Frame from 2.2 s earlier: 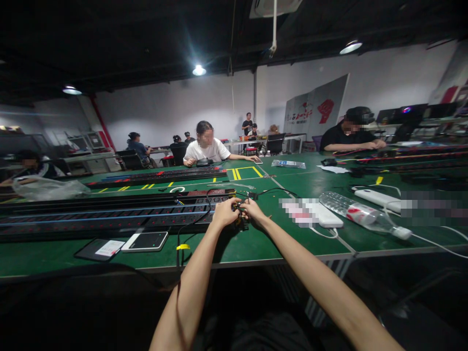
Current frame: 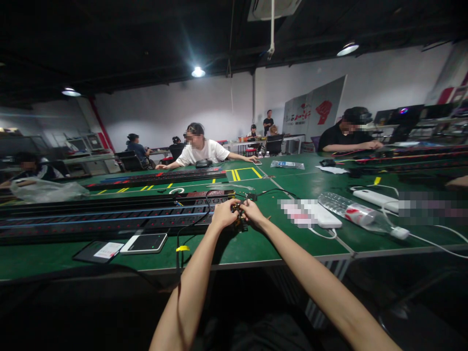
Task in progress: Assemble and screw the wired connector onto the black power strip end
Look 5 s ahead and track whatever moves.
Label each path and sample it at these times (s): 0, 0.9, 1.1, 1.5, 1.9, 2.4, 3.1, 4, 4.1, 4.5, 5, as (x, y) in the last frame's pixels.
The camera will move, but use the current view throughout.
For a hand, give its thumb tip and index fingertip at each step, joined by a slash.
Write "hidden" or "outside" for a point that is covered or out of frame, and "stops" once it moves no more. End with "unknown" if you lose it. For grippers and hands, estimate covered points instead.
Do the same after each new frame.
left hand: (237, 212)/(241, 202) (237, 212)/(241, 202) (237, 212)/(241, 202) (237, 211)/(241, 202) (237, 212)/(241, 202) (237, 211)/(241, 202) (237, 211)/(240, 201) (246, 214)/(242, 202) (246, 216)/(242, 201) (236, 201)/(241, 202) (235, 201)/(237, 201)
right hand: (238, 205)/(244, 204) (237, 206)/(245, 204) (238, 205)/(245, 204) (238, 205)/(245, 204) (238, 205)/(244, 204) (238, 204)/(244, 205) (248, 193)/(246, 201) (243, 196)/(242, 203) (243, 195)/(243, 202) (240, 199)/(241, 204) (243, 195)/(241, 202)

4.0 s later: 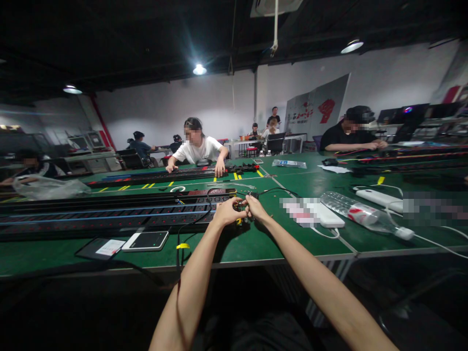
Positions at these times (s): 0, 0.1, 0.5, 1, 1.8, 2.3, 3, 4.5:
small silver screwdriver: hidden hidden hidden hidden (257, 188) (256, 191) (250, 194) (246, 196)
small connector board with black wire: (244, 205) (243, 205) (243, 204) (246, 202) (252, 200) (247, 201) (241, 201) (240, 203)
left hand: (247, 213)/(243, 201) (247, 215)/(243, 200) (237, 199)/(242, 201) (236, 199)/(239, 200) (230, 204)/(239, 198) stops
right hand: (244, 195)/(243, 202) (244, 194)/(244, 201) (241, 198)/(242, 203) (244, 194)/(242, 201) (253, 188)/(251, 196) (248, 190)/(249, 195) (241, 195)/(243, 199) (238, 197)/(241, 200)

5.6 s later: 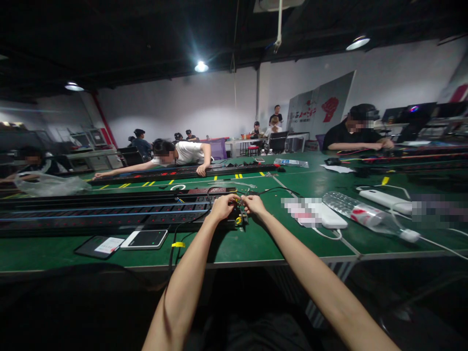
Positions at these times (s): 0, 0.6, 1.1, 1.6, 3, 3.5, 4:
small silver screwdriver: (246, 198) (247, 197) (256, 196) (265, 195) hidden hidden hidden
small connector board with black wire: (243, 206) (243, 206) (249, 200) (254, 195) (254, 195) (254, 195) hidden

